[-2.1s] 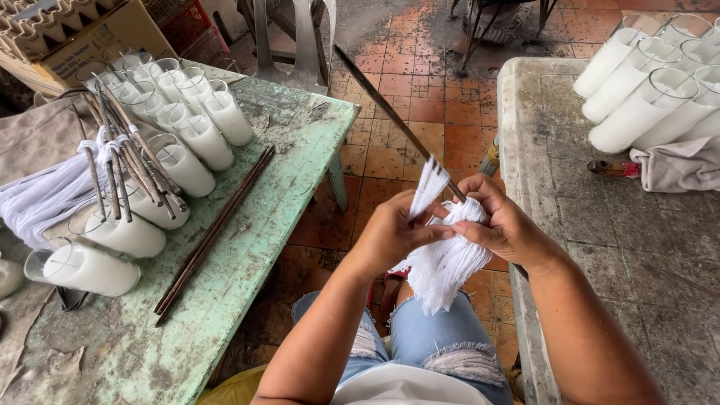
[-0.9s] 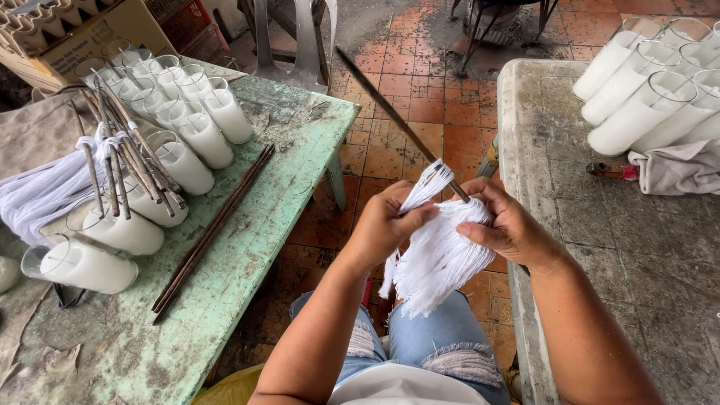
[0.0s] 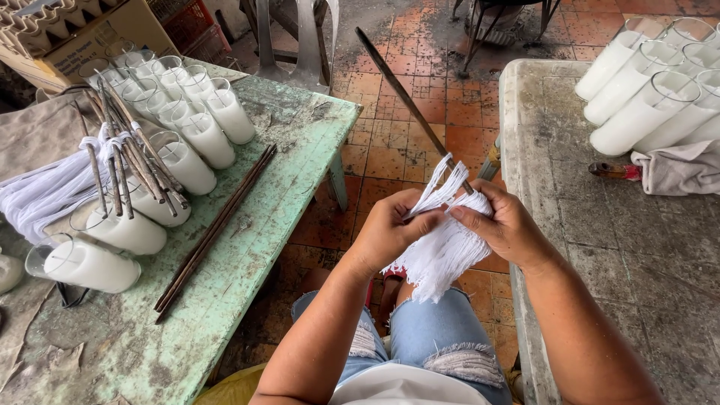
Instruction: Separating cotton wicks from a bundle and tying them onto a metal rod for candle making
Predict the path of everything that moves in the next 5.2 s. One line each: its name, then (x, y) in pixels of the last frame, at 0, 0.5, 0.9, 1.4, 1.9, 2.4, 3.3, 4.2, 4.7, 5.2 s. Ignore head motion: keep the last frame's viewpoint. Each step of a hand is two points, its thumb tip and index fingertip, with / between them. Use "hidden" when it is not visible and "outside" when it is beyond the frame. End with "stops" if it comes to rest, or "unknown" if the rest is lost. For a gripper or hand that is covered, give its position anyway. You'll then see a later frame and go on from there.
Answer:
long dark rod: (443, 153) (448, 150) (438, 165) (444, 157) (436, 166) (440, 222) (459, 227) (480, 228) (488, 233) (491, 236)
large bundle of white wicks: (447, 247) (448, 246) (450, 254) (447, 256) (455, 259) (447, 272) (463, 286) (480, 283) (484, 286) (494, 289)
thin brown rod: hidden hidden hidden hidden hidden hidden hidden (215, 231) (270, 238) (292, 235)
small bunch of white wicks: (434, 191) (432, 190) (423, 176) (434, 185) (422, 187) (368, 215) (410, 240) (450, 230) (449, 229) (456, 234)
left hand: (445, 213)/(439, 213) (446, 204)/(434, 202) (426, 182)/(426, 179) (458, 231)/(446, 212) (427, 200)/(423, 199) (356, 242)/(358, 234) (347, 192)/(353, 187) (220, 231)/(211, 231) (273, 236)/(271, 233) (285, 234)/(283, 237)
right hand: (446, 212)/(449, 209) (455, 212)/(454, 206) (454, 220)/(455, 217) (452, 213)/(455, 220) (452, 222)/(450, 221) (453, 228)/(450, 232) (443, 224)/(427, 198) (480, 208)/(449, 207) (485, 215)/(451, 214) (491, 226)/(465, 225)

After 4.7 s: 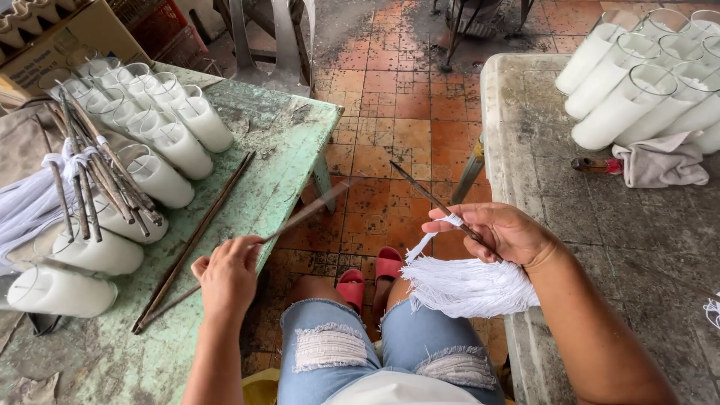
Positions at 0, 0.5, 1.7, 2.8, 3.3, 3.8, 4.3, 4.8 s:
long dark rod: (472, 234) (475, 238) (435, 261) (464, 228) (473, 231) (465, 235) (373, 191) (408, 178)
large bundle of white wicks: (470, 288) (480, 292) (468, 308) (439, 278) (469, 287) (475, 293) (427, 250) (405, 248)
thin brown rod: (252, 247) (270, 248) (407, 233) (37, 163) (56, 184) stops
small bunch of white wicks: (432, 233) (439, 239) (406, 245) outside outside outside hidden hidden
left hand: (254, 246)/(252, 243) (261, 249)/(260, 252) (384, 252)/(392, 250) (47, 151)/(42, 154) unknown
right hand: (469, 216)/(435, 215) (475, 228)/(449, 228) (438, 267)/(403, 238) (470, 220)/(445, 206) (464, 215)/(443, 194) (454, 227)/(437, 212) (444, 243)/(445, 176) (425, 201)/(416, 188)

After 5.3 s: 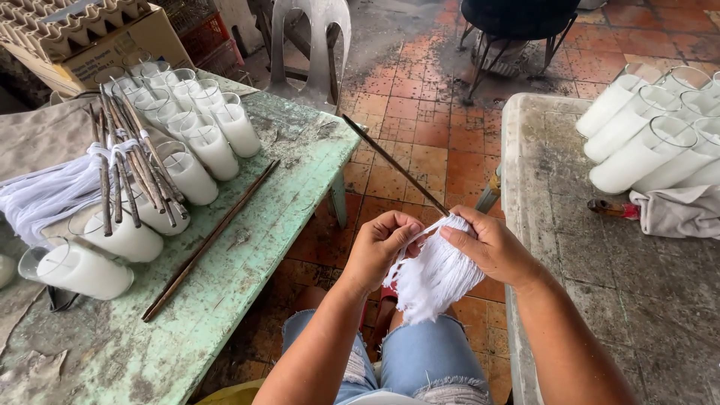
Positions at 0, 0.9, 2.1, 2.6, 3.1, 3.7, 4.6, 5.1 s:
long dark rod: (436, 205) (443, 202) (442, 198) (437, 199) (442, 196) (441, 190) (439, 197) (436, 199)
small bunch of white wicks: (414, 239) (426, 234) (419, 237) (398, 193) (416, 215) (415, 210) (416, 217) (423, 218)
left hand: (422, 226)/(422, 227) (426, 229)/(426, 231) (433, 237)/(429, 235) (397, 196)/(402, 202) (428, 234)/(427, 236) (420, 225)/(422, 229) (430, 232)/(428, 232) (446, 239)/(435, 231)
right hand: (443, 233)/(439, 227) (444, 235)/(443, 236) (448, 235)/(452, 243) (446, 239)/(446, 241) (451, 237)/(446, 234) (448, 229)/(449, 235) (449, 237)/(451, 242) (444, 239)/(448, 244)

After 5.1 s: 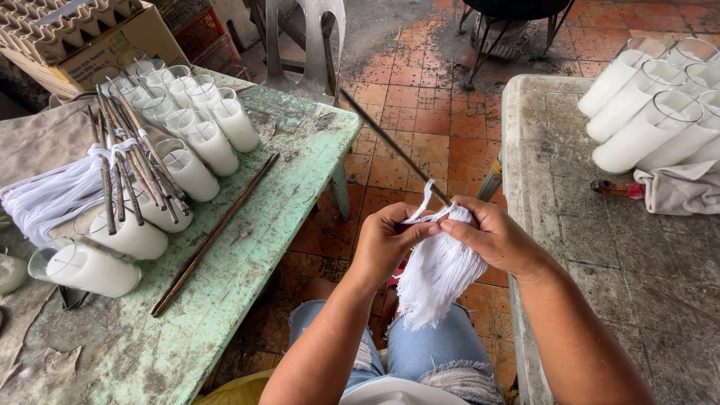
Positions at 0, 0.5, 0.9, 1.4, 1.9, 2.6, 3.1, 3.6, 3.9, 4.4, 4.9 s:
long dark rod: (432, 187) (426, 206) (429, 192) (433, 189) (429, 196) (428, 194) (433, 187) (441, 183) (442, 188) (436, 201) (439, 197)
small bunch of white wicks: (420, 207) (382, 199) (400, 201) (402, 199) (414, 208) (415, 210) (411, 203) (412, 200) (414, 202) (410, 211) (408, 215)
left hand: (443, 226)/(433, 219) (423, 228)/(414, 199) (431, 232)/(425, 224) (418, 214)/(414, 211) (426, 229)/(417, 231) (438, 234)/(430, 228) (420, 220)/(418, 224) (422, 220)/(419, 225) (406, 210)/(416, 207) (410, 218)/(414, 225) (401, 218)/(413, 230)
right hand: (441, 227)/(445, 231) (446, 242)/(444, 221) (449, 227)/(447, 217) (445, 229)/(446, 228) (438, 227)/(435, 210) (440, 229)/(436, 218) (441, 225)/(443, 229) (446, 222)/(450, 229) (453, 227)/(457, 236) (449, 238)/(451, 244) (449, 233)/(450, 237)

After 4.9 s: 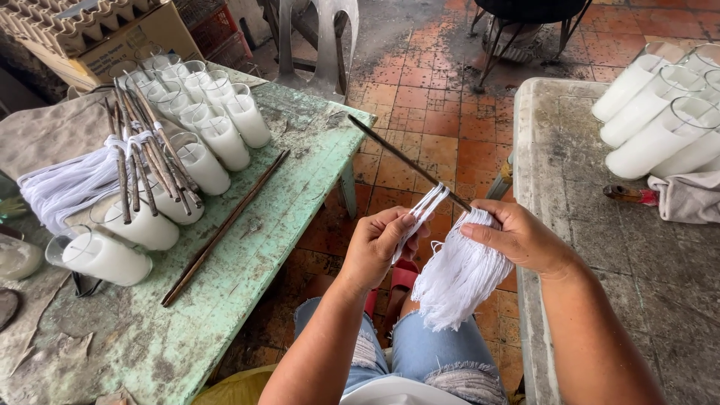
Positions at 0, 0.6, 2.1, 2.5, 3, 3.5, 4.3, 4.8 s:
large bundle of white wicks: (461, 270) (460, 269) (448, 262) (449, 260) (447, 264) stops
small bunch of white wicks: (421, 213) (423, 206) (435, 203) (434, 205) (433, 210) stops
left hand: (414, 216)/(425, 228) (419, 216)/(424, 223) (436, 220)/(434, 223) (434, 223)/(434, 225) (447, 228)/(441, 225) stops
right hand: (462, 232)/(463, 236) (460, 230)/(461, 233) (451, 223)/(455, 228) (451, 224)/(452, 226) (449, 229)/(451, 229) (446, 227)/(453, 233) (450, 227)/(458, 234) (449, 228)/(460, 236)

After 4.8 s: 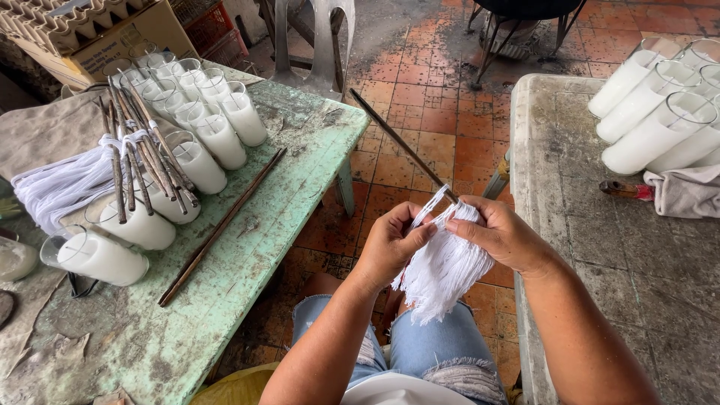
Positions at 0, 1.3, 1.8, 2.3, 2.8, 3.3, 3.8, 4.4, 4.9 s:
small bunch of white wicks: (428, 209) (423, 198) (400, 187) (420, 196) (415, 197) (412, 195) (399, 183) (413, 192) (413, 192)
left hand: (440, 226)/(431, 225) (433, 219)/(426, 227) (399, 189)/(405, 194) (438, 229)/(432, 221) (424, 211)/(422, 214) (418, 206)/(419, 198) (406, 199)/(410, 201) (439, 226)/(434, 219) (432, 213)/(428, 213)
right hand: (444, 225)/(455, 233) (454, 221)/(453, 221) (453, 227)/(457, 232) (453, 221)/(453, 223) (449, 221)/(454, 228) (446, 226)/(449, 231) (448, 223)/(447, 223) stops

